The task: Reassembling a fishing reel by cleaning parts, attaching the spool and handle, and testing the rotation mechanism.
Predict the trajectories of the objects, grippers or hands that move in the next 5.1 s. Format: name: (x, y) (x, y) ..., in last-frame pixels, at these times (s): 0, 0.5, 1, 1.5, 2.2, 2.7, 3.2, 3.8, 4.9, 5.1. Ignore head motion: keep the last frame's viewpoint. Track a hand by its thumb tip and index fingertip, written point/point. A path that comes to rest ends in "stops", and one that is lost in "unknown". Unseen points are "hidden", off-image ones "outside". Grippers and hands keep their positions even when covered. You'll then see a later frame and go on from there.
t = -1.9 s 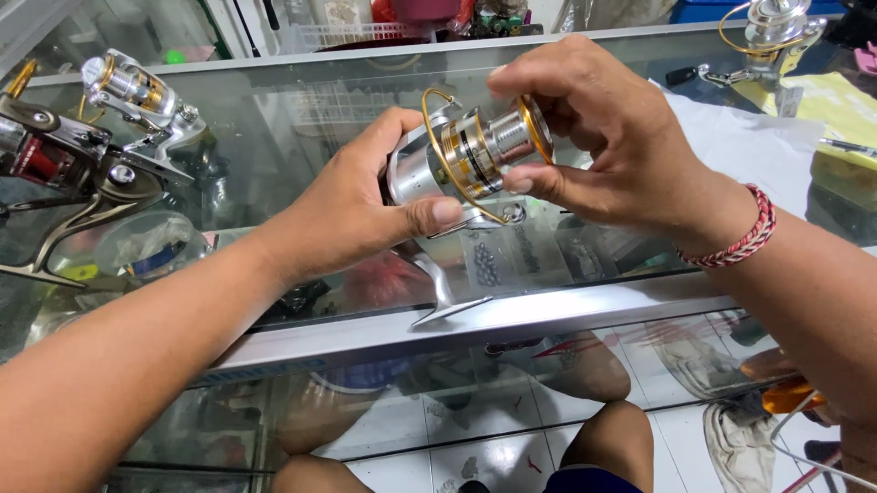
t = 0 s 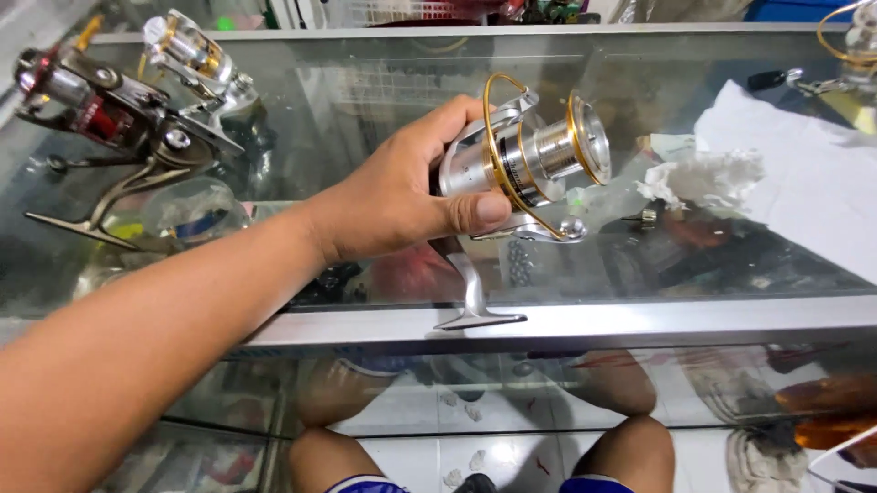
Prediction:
silver spinning reel body with gold bail: (469, 175) (471, 179) (471, 184) (452, 157) (439, 150) (508, 135) (477, 115) (498, 195) (522, 257) (534, 255)
silver and gold spool: (555, 151) (555, 169) (554, 173) (524, 131) (498, 101) (586, 47) (522, 13) (492, 38) (473, 141) (487, 140)
small silver handle screw cap: (645, 215) (645, 215) (645, 215) (645, 215) (645, 215) (608, 161) (615, 168) (626, 177) (587, 268) (580, 284)
left hand: (505, 205)/(520, 137) (508, 223)/(522, 153) (504, 230)/(517, 153) (473, 149)/(481, 143) (429, 55)/(428, 138) outside/(617, 59) outside (393, 58)/(566, 94) (450, 189)/(539, 181) (460, 177)/(546, 195)

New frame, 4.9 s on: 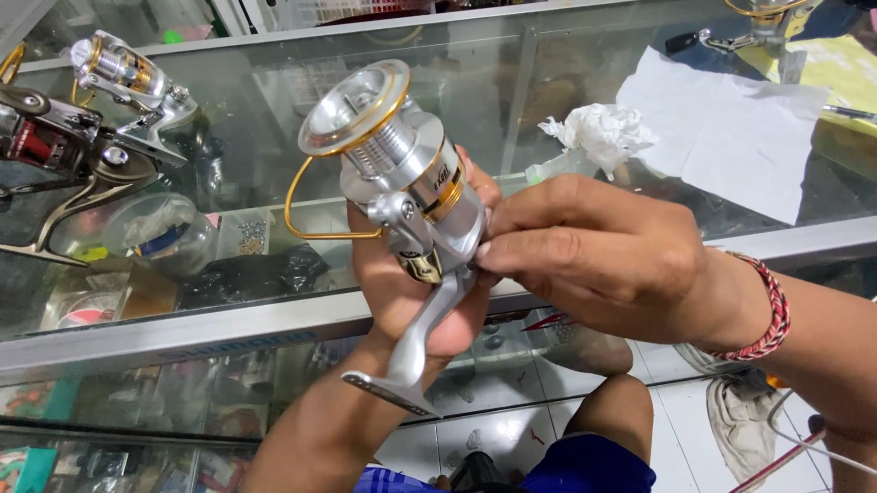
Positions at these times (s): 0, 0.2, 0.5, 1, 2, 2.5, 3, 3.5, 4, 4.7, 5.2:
silver spinning reel body with gold bail: (438, 236) (448, 232) (444, 234) (438, 228) (438, 54) (474, 39) (464, 56) (467, 46) (444, 58) (457, 50) (456, 45)
silver and gold spool: (377, 134) (388, 132) (382, 134) (406, 109) outside outside outside outside outside outside outside
small silver handle screw cap: (490, 237) (486, 253) (485, 251) (499, 224) (454, 194) stops
chrome crank handle with black knob: (418, 157) (418, 157) (418, 157) (418, 157) (418, 157) (418, 157) (423, 135) (389, 81) (372, 161) (401, 130) (395, 116)
left hand: (363, 181)/(443, 165) (369, 168)/(452, 176) (364, 169)/(426, 193) (342, 133)/(450, 125) outside/(384, 16) (411, 163)/(451, 140) (436, 164)/(454, 142) (399, 110)/(407, 79) (410, 130)/(413, 110) (414, 135)/(428, 69) (405, 107)/(426, 71)
right hand: (510, 261)/(489, 247) (492, 263)/(494, 235) (491, 256)/(492, 232) (494, 245)/(499, 228) (509, 115)/(518, 160) (544, 62)/(556, 118) (537, 78)/(547, 133) (548, 75)/(558, 132) (518, 123)/(528, 171) (541, 88)/(551, 145) (548, 82)/(548, 144)

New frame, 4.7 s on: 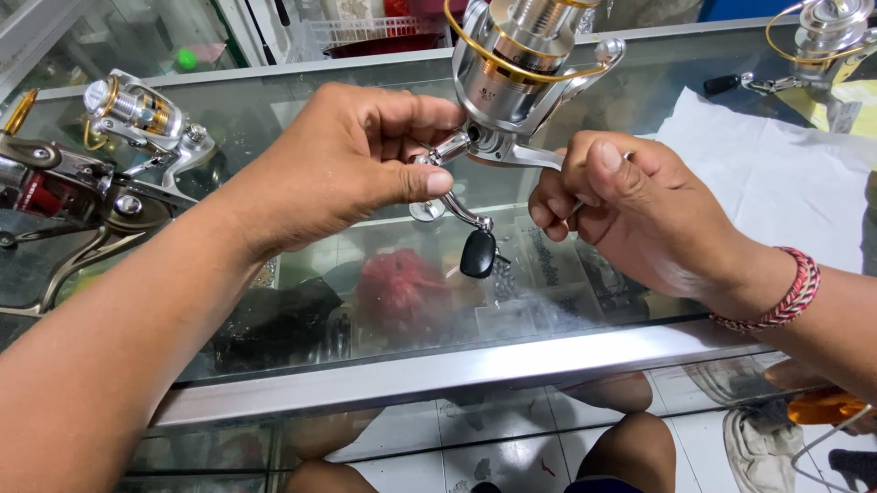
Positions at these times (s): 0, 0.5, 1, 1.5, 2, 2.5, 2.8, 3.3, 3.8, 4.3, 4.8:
silver spinning reel body with gold bail: (504, 103) (504, 98) (504, 101) (500, 112) (489, 122) (451, 161) (435, 149) (466, 174) (473, 180) (479, 181) (478, 191)
silver and gold spool: (534, 27) (535, 23) (536, 27) (535, 34) (519, 42) (454, 67) (414, 59) (446, 97) (462, 109) (468, 111) (471, 120)
small silver handle screw cap: (500, 256) (500, 256) (500, 256) (500, 256) (500, 256) (512, 230) (518, 217) (527, 199) (520, 205) stops
chrome crank handle with black knob: (455, 205) (453, 196) (442, 205) (420, 245) (395, 261) (377, 269) (344, 260) (380, 291) (388, 297) stops
left hand: (450, 187)/(465, 114) (446, 162)/(463, 117) (449, 158)/(466, 126) (444, 144)/(465, 139) (446, 180)/(457, 134) (502, 169)/(478, 105) (468, 166)/(470, 107) (499, 189)/(506, 153) (512, 194)/(503, 186) (515, 200)/(514, 191) (514, 214)/(523, 172)
right hand: (602, 150)/(604, 204) (612, 145)/(600, 203) (601, 158)/(603, 211) (572, 200)/(570, 245) (560, 216)/(561, 259) (516, 273)/(530, 209) (499, 283)/(472, 265) (533, 210)/(522, 192) (517, 225)/(532, 174) (518, 226)/(525, 198) (513, 233)/(529, 211)

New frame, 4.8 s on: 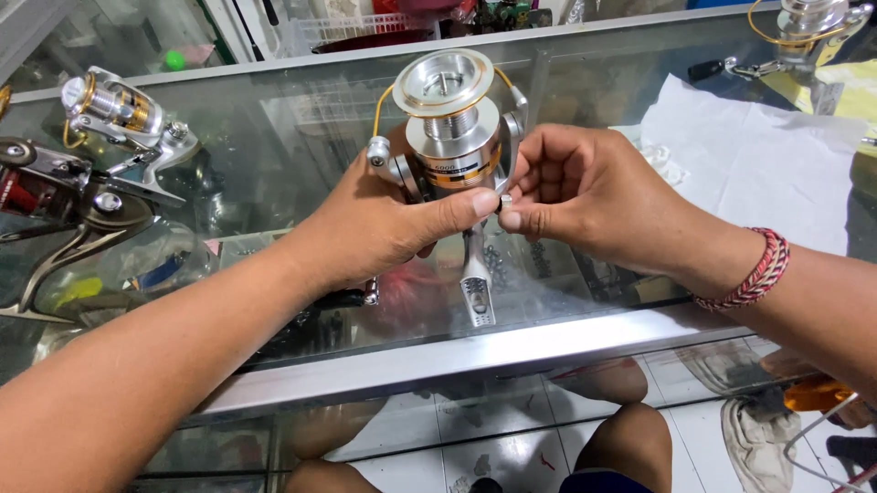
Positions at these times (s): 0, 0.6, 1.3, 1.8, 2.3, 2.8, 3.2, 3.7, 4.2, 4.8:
silver spinning reel body with gold bail: (459, 181) (464, 184) (466, 191) (463, 183) (461, 178) (462, 177) (461, 180) (462, 181) (468, 199) (473, 206)
silver and gold spool: (449, 110) (452, 114) (459, 122) (456, 115) (451, 107) (451, 108) (452, 112) (452, 111) (471, 128) (475, 139)
left hand: (495, 202)/(505, 162) (494, 204)/(498, 167) (494, 217)/(495, 151) (493, 208)/(496, 165) (493, 201)/(494, 183) (492, 203)/(490, 184) (492, 205)/(496, 171) (494, 205)/(489, 182) (493, 230)/(497, 172) (490, 234)/(505, 159)
right hand: (498, 224)/(514, 202) (501, 203)/(515, 216) (504, 239)/(505, 222) (496, 227)/(495, 200) (496, 223)/(497, 215) (500, 225)/(508, 198) (501, 240)/(518, 207) (500, 223)/(503, 195) (504, 238)/(490, 191) (509, 237)/(495, 187)

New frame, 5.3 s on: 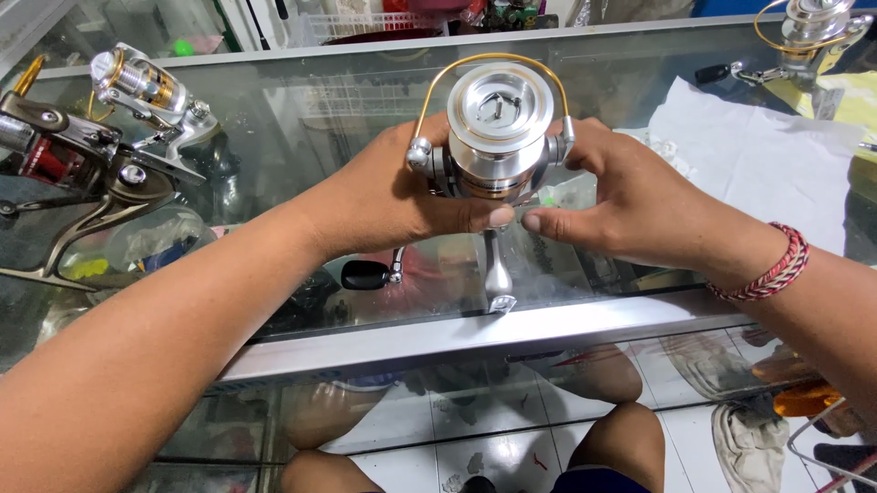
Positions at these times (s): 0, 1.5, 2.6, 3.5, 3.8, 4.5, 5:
right hand: (528, 224)/(516, 176) (554, 219)/(549, 218) (561, 204)/(542, 193) (554, 200)/(538, 195) (550, 209)/(514, 199) (554, 209)/(520, 194) (555, 211)/(540, 204)

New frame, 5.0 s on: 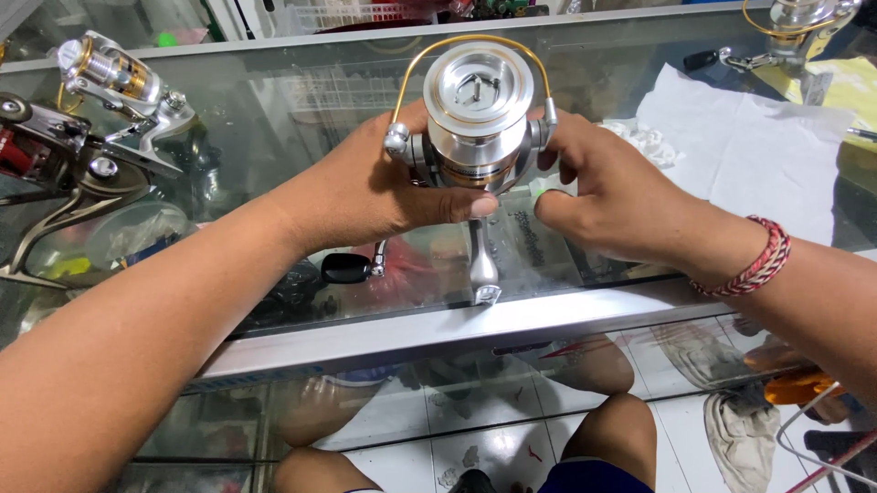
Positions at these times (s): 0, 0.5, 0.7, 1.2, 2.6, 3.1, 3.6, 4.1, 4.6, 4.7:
silver spinning reel body with gold bail: (476, 174) (477, 172) (476, 173) (475, 174) (473, 153) (467, 138) stops
silver and gold spool: (478, 101) (479, 99) (478, 100) (478, 102) (466, 71) (457, 55) (459, 57) stops
left hand: (492, 204)/(499, 143) (494, 206)/(503, 144) (493, 206)/(502, 144) (491, 205)/(503, 135) (497, 182)/(509, 130) (499, 165)/(507, 122) (499, 165)/(510, 115) (498, 167)/(505, 123) stops
right hand: (543, 201)/(527, 195) (545, 212)/(505, 197) (541, 199)/(502, 190) (541, 200)/(502, 187) (515, 182)/(501, 168) (511, 178)/(520, 175) (509, 182)/(513, 176) (507, 180)/(500, 170) (510, 180)/(515, 187) (508, 187)/(506, 174)

